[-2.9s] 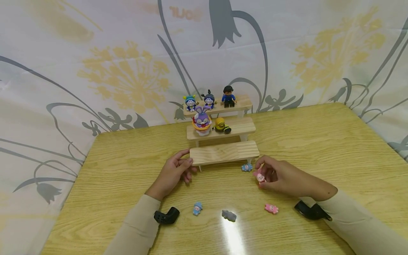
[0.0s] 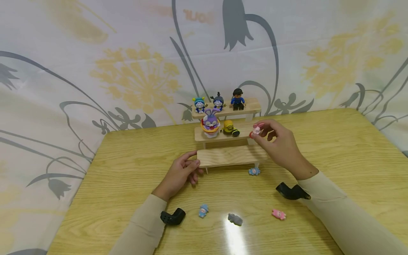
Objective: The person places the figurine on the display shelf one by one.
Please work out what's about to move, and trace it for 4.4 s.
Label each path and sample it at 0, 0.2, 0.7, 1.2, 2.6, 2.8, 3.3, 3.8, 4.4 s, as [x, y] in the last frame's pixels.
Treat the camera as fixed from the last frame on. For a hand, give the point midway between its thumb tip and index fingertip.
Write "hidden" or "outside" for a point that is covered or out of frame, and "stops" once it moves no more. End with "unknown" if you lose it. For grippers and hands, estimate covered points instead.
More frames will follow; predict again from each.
pink Piglet figurine: [256, 131] [256, 130] [251, 127] stops
right hand: [254, 131] [254, 130] [250, 127] [249, 127] [263, 141] [258, 148] [235, 171] [208, 188] [201, 202]

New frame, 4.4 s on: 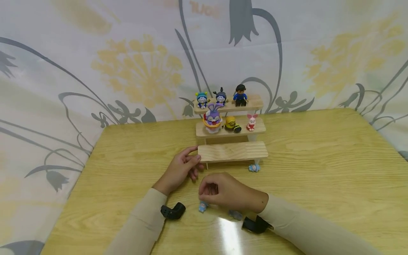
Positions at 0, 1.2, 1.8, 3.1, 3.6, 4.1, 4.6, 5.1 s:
small light blue figurine: [203, 206] [204, 205] [204, 205] [204, 195] [206, 187] [209, 174] [211, 164] [214, 155]
right hand: [201, 197] [205, 205] [205, 205] [205, 195] [206, 187] [209, 173] [213, 163] [214, 155]

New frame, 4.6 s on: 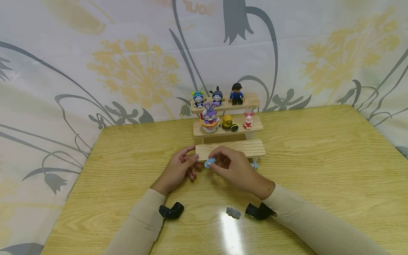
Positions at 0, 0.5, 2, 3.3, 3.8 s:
small light blue figurine: [209, 163] [211, 154] [210, 151] [208, 149] [208, 149]
right hand: [210, 162] [212, 154] [209, 152] stops

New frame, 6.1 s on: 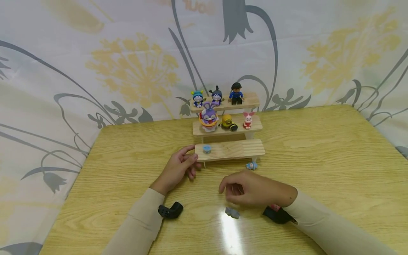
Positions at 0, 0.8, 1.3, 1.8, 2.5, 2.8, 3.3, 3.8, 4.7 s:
small gray figurine: [232, 212] [231, 211] [230, 212] [231, 210] [231, 204] [230, 202] [230, 202] [228, 197] [227, 185]
right hand: [224, 196] [230, 214] [229, 215] [231, 210] [230, 206] [230, 204] [231, 202] [228, 198] [226, 180]

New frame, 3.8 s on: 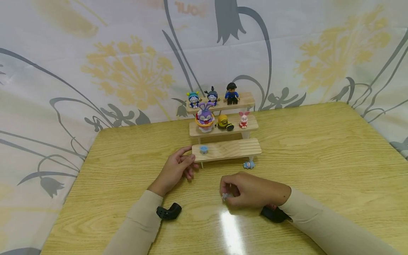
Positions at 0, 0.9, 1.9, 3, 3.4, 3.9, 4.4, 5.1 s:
small gray figurine: [226, 196] [225, 184] [229, 169] [227, 162] [227, 160] [226, 154] [223, 150] [219, 146]
right hand: [225, 197] [223, 180] [226, 169] [226, 163] [226, 161] [225, 156] [222, 151] [217, 148]

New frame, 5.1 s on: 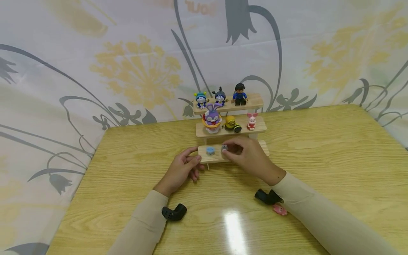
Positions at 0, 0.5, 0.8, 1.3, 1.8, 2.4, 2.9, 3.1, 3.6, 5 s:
small pink figurine: [280, 210] [280, 210] [280, 210] [280, 210] [280, 210] [280, 210] [280, 210] [280, 210] [280, 210] [301, 219]
right hand: [224, 150] [222, 149] [222, 149] [222, 149] [223, 148] [232, 150] [249, 151] [255, 151] [264, 167] [291, 216]

